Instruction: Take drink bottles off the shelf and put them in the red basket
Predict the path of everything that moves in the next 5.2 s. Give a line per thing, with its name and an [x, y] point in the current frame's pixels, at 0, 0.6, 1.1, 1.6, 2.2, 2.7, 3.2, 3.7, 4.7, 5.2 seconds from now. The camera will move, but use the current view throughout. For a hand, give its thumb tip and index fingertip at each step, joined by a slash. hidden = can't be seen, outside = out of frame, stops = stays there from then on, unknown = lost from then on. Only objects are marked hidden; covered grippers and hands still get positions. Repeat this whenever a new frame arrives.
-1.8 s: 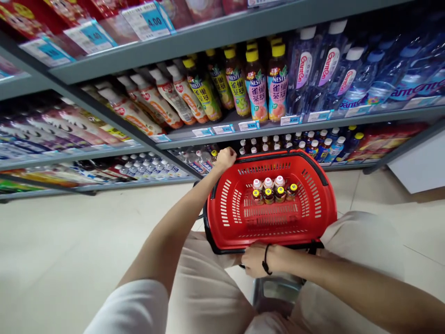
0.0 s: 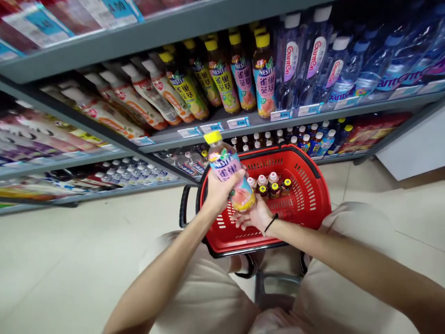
pink and blue Nestea peach tea bottle: [230, 173] [244, 192] [243, 195] [238, 194] [239, 194] [239, 195] [240, 195] [241, 195] [238, 191] [230, 185]
left hand: [245, 169]/[238, 165] [256, 182]/[247, 167] [233, 162]/[250, 165] [232, 164]/[241, 167] [234, 164]/[243, 168] [235, 165]/[243, 167] [236, 165]/[244, 168] [237, 165]/[243, 168] [231, 161]/[238, 164] [222, 154]/[228, 156]
right hand: [253, 194]/[233, 210] [258, 201]/[237, 216] [255, 199]/[232, 218] [250, 196]/[235, 212] [251, 196]/[235, 211] [251, 197]/[235, 212] [252, 198]/[235, 213] [251, 198]/[235, 213] [248, 198]/[236, 211] [240, 203]/[240, 210]

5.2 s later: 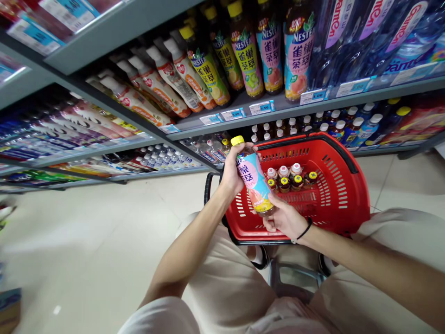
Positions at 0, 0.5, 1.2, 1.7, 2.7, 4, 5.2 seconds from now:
pink and blue Nestea peach tea bottle: [253, 177] [259, 174] [257, 174] [248, 168] [258, 164] [258, 168] [264, 172]
left hand: [245, 144]/[251, 146] [251, 147]/[251, 143] [247, 144]/[249, 143] [236, 139]/[236, 141] [241, 139]/[244, 138] [241, 145]/[248, 142] [244, 141]/[250, 144]
right hand: [263, 197]/[261, 203] [276, 181]/[264, 204] [274, 184]/[261, 203] [256, 200]/[262, 191] [284, 172]/[269, 197] [277, 180]/[265, 191] [282, 182]/[266, 207]

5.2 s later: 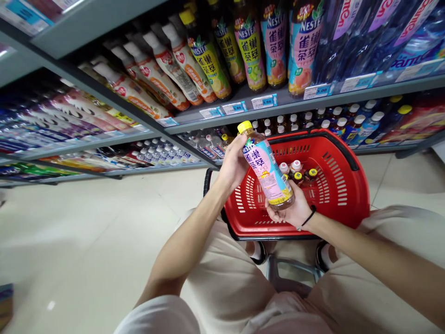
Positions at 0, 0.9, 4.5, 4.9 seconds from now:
pink and blue Nestea peach tea bottle: [266, 167] [266, 172] [320, 186] [320, 186]
pink and blue Nestea peach tea bottle: [305, 46] [305, 46] [271, 66] [263, 161]
left hand: [247, 135]/[253, 138] [251, 139]/[261, 139] [309, 102]/[276, 80] [267, 173]/[258, 153]
right hand: [284, 178]/[267, 203] [281, 180]/[267, 203] [254, 229]/[260, 235] [272, 169]/[261, 180]

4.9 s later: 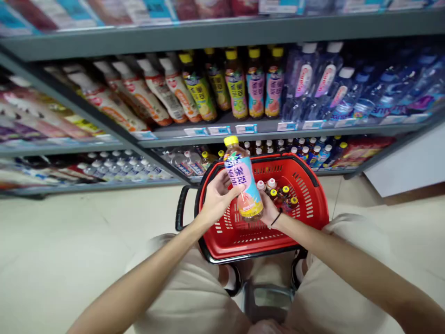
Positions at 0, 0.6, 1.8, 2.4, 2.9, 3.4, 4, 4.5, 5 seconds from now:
pink and blue Nestea peach tea bottle: [243, 180] [234, 182] [243, 193] [248, 196] [247, 199] [230, 191] [229, 184] [231, 182] [230, 186]
left hand: [248, 190]/[239, 173] [243, 182]/[234, 174] [245, 197]/[232, 165] [253, 197]/[242, 169] [254, 191]/[244, 177] [230, 173]/[223, 165] [225, 165]/[222, 165] [224, 160]/[227, 155] [225, 165]/[228, 159]
right hand: [251, 187]/[240, 198] [247, 195]/[239, 202] [254, 193]/[243, 205] [258, 192]/[248, 205] [252, 201]/[242, 220] [242, 207]/[237, 205] [242, 209]/[243, 199] [243, 212]/[242, 200] [239, 216]/[240, 204]

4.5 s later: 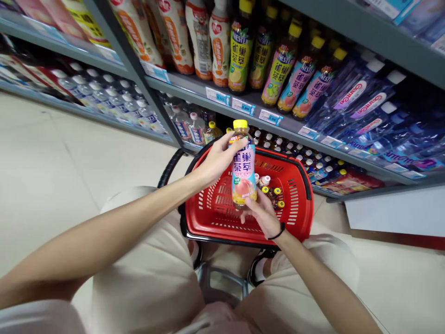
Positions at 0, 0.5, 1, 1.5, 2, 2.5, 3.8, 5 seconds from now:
pink and blue Nestea peach tea bottle: [243, 165] [239, 169] [243, 167] [243, 168] [242, 171] [245, 172] [261, 173] [265, 190]
left hand: [249, 140]/[249, 137] [247, 146]/[248, 141] [244, 146]/[250, 138] [248, 147]/[250, 141] [257, 160]/[251, 142] [260, 161]/[254, 144] [264, 163]/[259, 141] [269, 194]/[268, 160]
right hand: [244, 200]/[243, 187] [237, 201]/[239, 190] [243, 198]/[243, 190] [242, 199]/[242, 189] [238, 201]/[241, 190] [239, 198]/[246, 188] [266, 196]/[259, 188] [274, 196]/[249, 208]

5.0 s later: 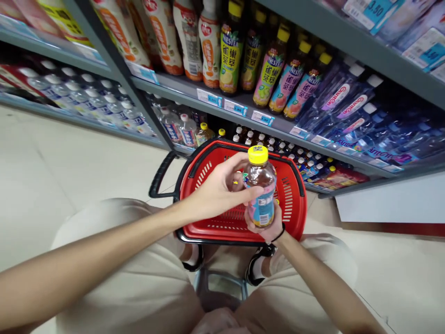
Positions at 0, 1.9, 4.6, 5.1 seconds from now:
pink and blue Nestea peach tea bottle: [261, 188] [229, 184] [261, 206] [261, 206]
pink and blue Nestea peach tea bottle: [305, 88] [305, 88] [304, 98] [286, 150]
left hand: [265, 192]/[263, 159] [237, 184]/[226, 171] [309, 104]/[299, 88] [294, 138]/[278, 127]
right hand: [269, 194]/[245, 207] [228, 217]/[228, 218] [223, 229]/[221, 225] [226, 221]/[229, 223]

